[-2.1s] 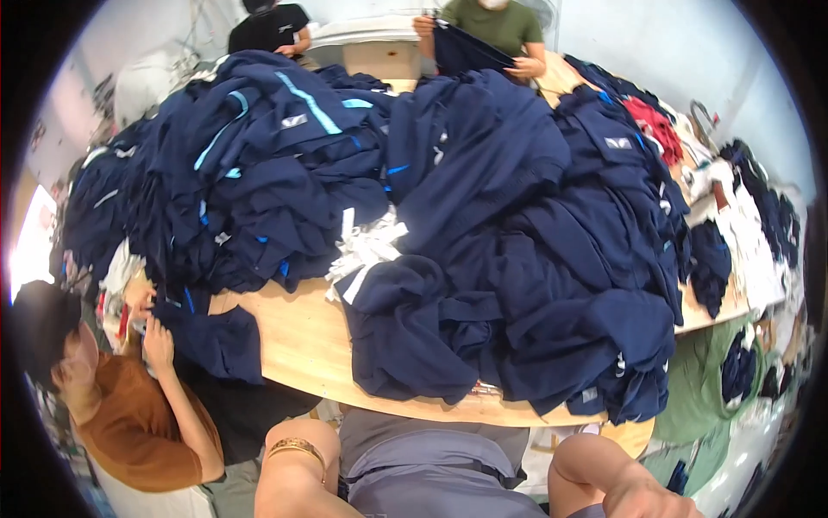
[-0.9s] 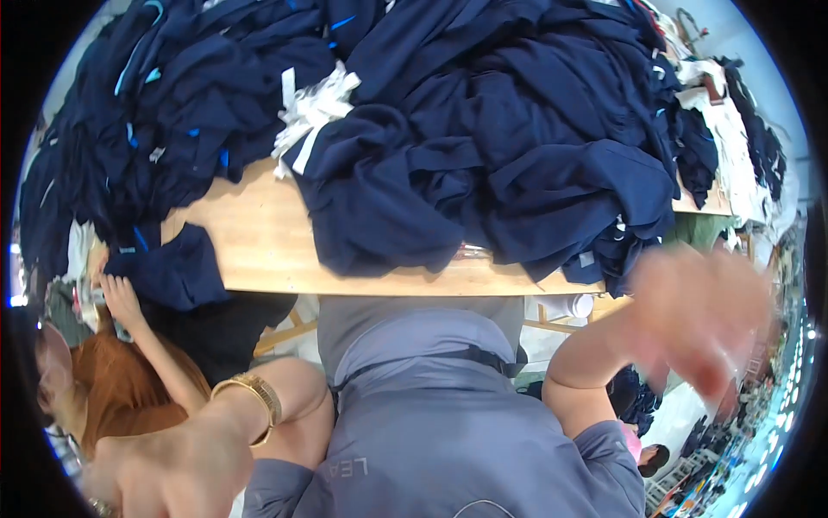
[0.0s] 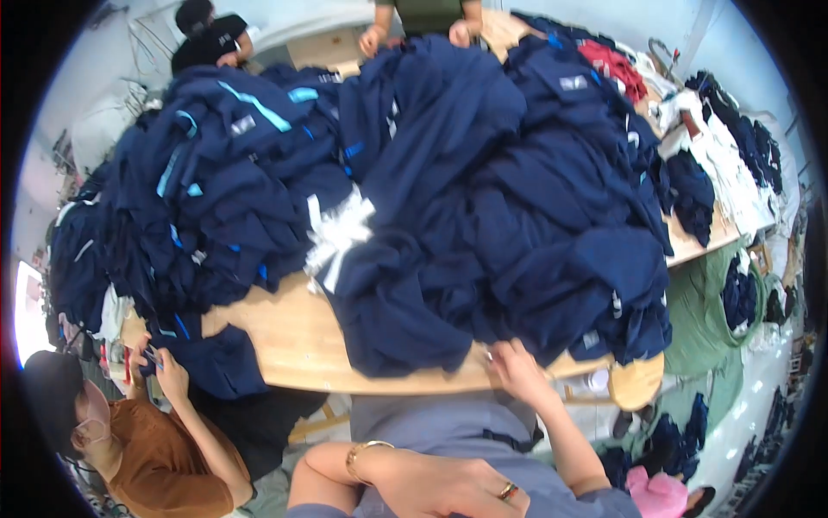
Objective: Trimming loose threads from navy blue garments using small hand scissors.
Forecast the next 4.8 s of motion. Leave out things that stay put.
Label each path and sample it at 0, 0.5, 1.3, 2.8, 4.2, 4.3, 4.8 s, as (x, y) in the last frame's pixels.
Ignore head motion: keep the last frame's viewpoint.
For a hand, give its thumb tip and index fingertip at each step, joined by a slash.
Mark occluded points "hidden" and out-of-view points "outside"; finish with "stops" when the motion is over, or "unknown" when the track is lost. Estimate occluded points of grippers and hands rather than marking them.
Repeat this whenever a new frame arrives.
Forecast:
red-handled thread snips: (489, 354) (514, 253) (572, 226) (462, 345) (455, 327) (455, 328) (423, 322)
navy garment with white stripe: (408, 308) (418, 300) (367, 289) (383, 317) stops
left hand: outside (430, 279)/(432, 267) (244, 262)/(233, 253) (403, 324)/(416, 320) (400, 334)/(419, 342) (397, 335)/(418, 349) (423, 346)/(413, 342)
right hand: (495, 365)/(499, 354) (482, 269)/(491, 252) (534, 237)/(550, 207) (429, 332)/(430, 328) (437, 326)/(447, 320) (433, 330)/(444, 324) (407, 320)/(409, 313)

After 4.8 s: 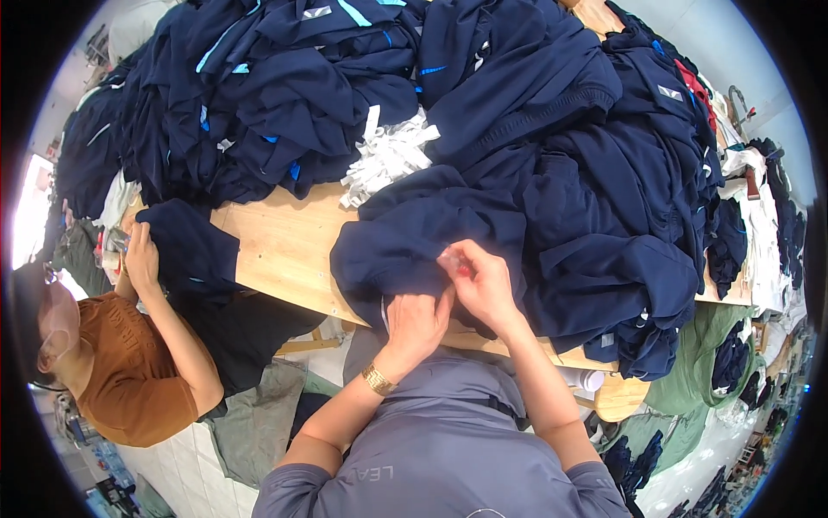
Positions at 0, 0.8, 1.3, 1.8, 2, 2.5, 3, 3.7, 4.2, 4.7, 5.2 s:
red-handled thread snips: (461, 268) (501, 248) (468, 309) (463, 281) (461, 272) (476, 274) (451, 261) (496, 259) (531, 253) (460, 254) (469, 255)
left hand: (452, 293)/(441, 286) (434, 267)/(436, 279) (423, 260)/(438, 264) (426, 264)/(437, 264) (429, 266)/(440, 266) (420, 260)/(450, 263) (403, 267)/(414, 254) (406, 230)/(420, 229) (415, 236)/(428, 237) (411, 239)/(427, 239) (421, 243)/(431, 246)
right hand: (445, 261)/(449, 254) (477, 254)/(472, 265) (453, 324)/(455, 295) unknown

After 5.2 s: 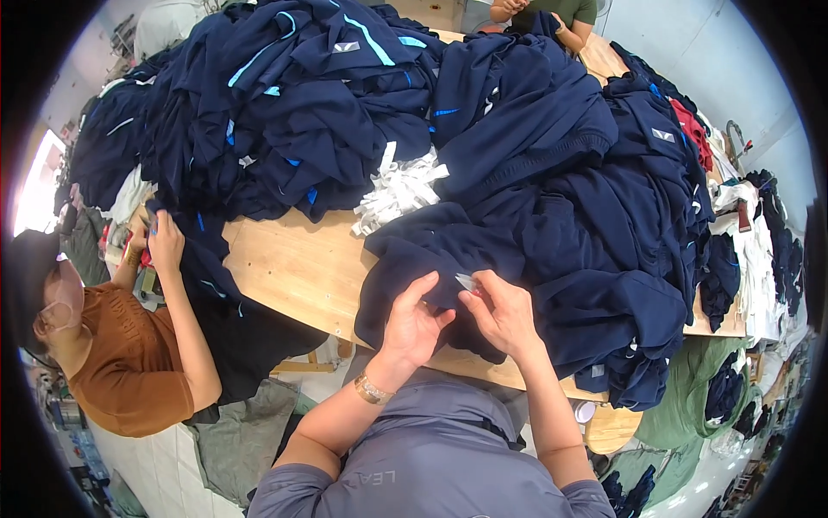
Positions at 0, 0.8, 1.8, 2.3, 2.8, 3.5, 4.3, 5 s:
red-handled thread snips: (471, 285) (463, 286) (476, 289) (522, 257) (523, 240) (529, 257) (490, 290) (479, 293)
navy garment with white stripe: (440, 269) (438, 271) (441, 275) (465, 274) (465, 283) (458, 279) stops
left hand: (428, 271)/(437, 275) (436, 279)/(440, 275) (438, 284)/(441, 298) (459, 291)/(462, 260) (446, 266)/(443, 252) (452, 280)/(457, 263) (448, 298)/(449, 263) (447, 299)/(457, 268)
right hand: (462, 295)/(476, 286) (457, 298)/(471, 293) (472, 291)/(476, 269) (493, 276)/(494, 285) (505, 247)/(497, 255) (492, 257)/(495, 252) (463, 288)/(462, 281) (476, 304)/(491, 295)

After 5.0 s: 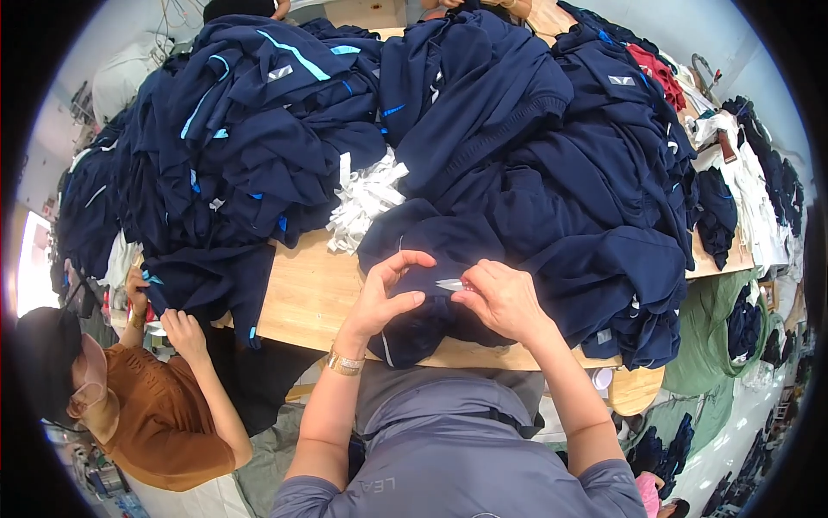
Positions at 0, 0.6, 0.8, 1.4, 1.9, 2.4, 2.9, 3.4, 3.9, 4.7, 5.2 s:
red-handled thread snips: (457, 285) (452, 303) (485, 266) (458, 284) (453, 286) (531, 268) (425, 272) (440, 272) (441, 278) (442, 273) (422, 305)
navy garment with white stripe: (433, 272) (433, 267) (433, 273) (430, 274) (431, 273) (428, 278) (423, 265) (415, 269) stops
left hand: (424, 298)/(430, 265) (428, 276)/(437, 259) (422, 270)/(436, 260) (409, 264)/(434, 259) (414, 266)/(437, 261) (370, 286)/(370, 303) (408, 315)/(390, 302) (406, 315)/(385, 288) (421, 313)/(402, 287) (395, 298)/(392, 297) (392, 300)/(390, 302)
right hand: (456, 297)/(470, 284) (437, 298)/(442, 282) (451, 273)/(454, 272) (451, 292)/(464, 289) (447, 295)/(463, 289) (505, 272)/(521, 281) (420, 290)/(431, 276) (431, 285)/(442, 271) (423, 294)/(440, 282) (428, 295)/(442, 298) (420, 317)/(445, 312)

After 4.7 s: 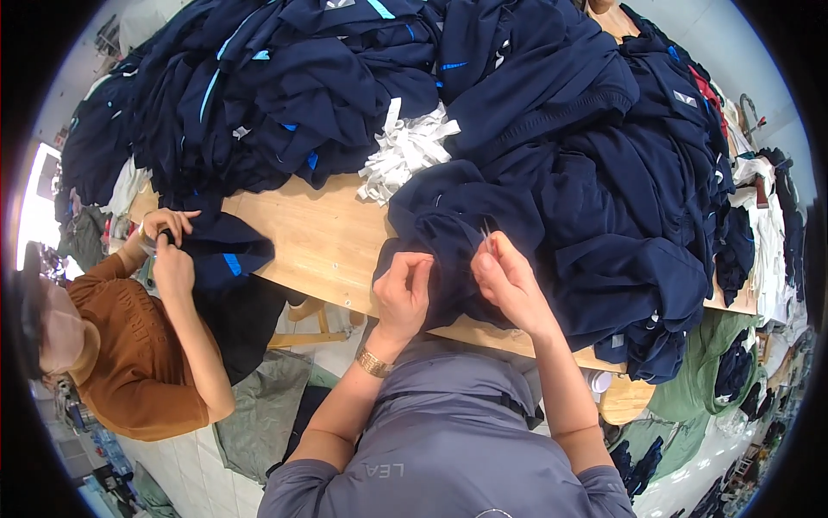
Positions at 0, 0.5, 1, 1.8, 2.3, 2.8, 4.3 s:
red-handled thread snips: (489, 243) (454, 273) (484, 257) (458, 287) (490, 265) (459, 272) (461, 238)
left hand: (427, 260)/(424, 259) (425, 262)/(422, 264) (419, 264)/(423, 264) (433, 278)/(430, 274) (416, 268)/(419, 266) (437, 267)/(411, 240) (436, 269)/(429, 256)
right hand: (471, 264)/(482, 270) (451, 285)/(477, 284) (463, 266)/(479, 272) (454, 298)/(476, 296) (473, 278)/(486, 284) (443, 292)/(462, 278) (445, 257)/(457, 248)

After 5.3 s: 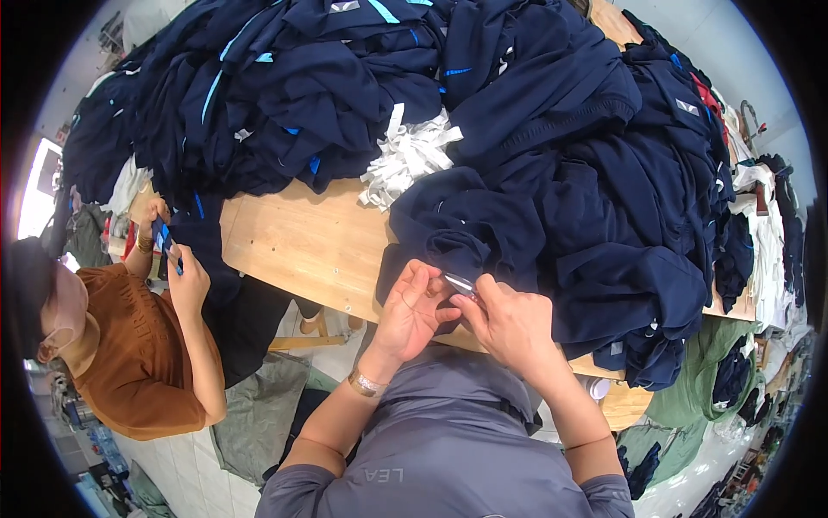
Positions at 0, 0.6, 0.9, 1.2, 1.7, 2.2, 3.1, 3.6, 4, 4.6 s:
red-handled thread snips: (462, 286) (467, 285) (467, 286) (505, 244) (500, 289) (463, 294) (500, 291) (594, 282) (505, 291) (512, 264)
left hand: (416, 270)/(429, 273) (432, 284)/(445, 287) (434, 284)/(446, 290) (394, 251)/(409, 241) (420, 282)/(408, 280) (415, 243)/(432, 247) (438, 252)/(444, 255) (456, 244)/(459, 248) (383, 209)/(398, 207) (454, 283)/(466, 315)
right hand: (460, 299)/(488, 302) (463, 297)/(492, 300) (463, 295)/(490, 303) (503, 257)/(508, 282) (483, 293)/(504, 287) (455, 285)/(452, 270) (474, 286)/(487, 270) (550, 268)/(547, 273) (492, 299)/(504, 285) (497, 261)/(512, 257)

